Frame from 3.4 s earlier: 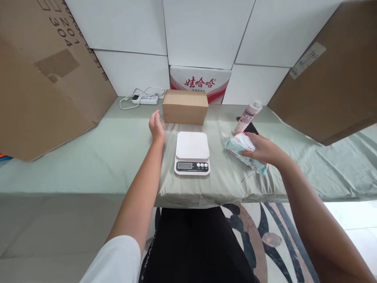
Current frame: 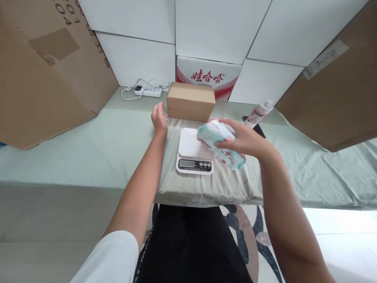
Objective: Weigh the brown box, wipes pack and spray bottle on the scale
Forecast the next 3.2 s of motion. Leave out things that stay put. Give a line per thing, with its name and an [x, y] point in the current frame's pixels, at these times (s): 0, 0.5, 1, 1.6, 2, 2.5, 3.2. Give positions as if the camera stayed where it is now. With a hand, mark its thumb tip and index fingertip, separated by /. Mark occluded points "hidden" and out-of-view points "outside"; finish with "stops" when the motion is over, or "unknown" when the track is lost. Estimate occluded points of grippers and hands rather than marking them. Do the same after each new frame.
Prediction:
pack of wet wipes: [221, 144] [259, 157] stops
white bottle with pink label: [258, 115] [258, 115] [237, 118] [207, 123] stops
right hand: [217, 144]/[218, 123] [249, 146]/[263, 136] unknown

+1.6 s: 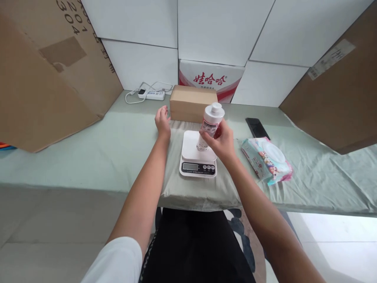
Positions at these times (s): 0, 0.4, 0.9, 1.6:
right hand: [201, 130]/[209, 128] [199, 131]/[207, 128] [221, 127]/[219, 123] [234, 128]/[238, 140]

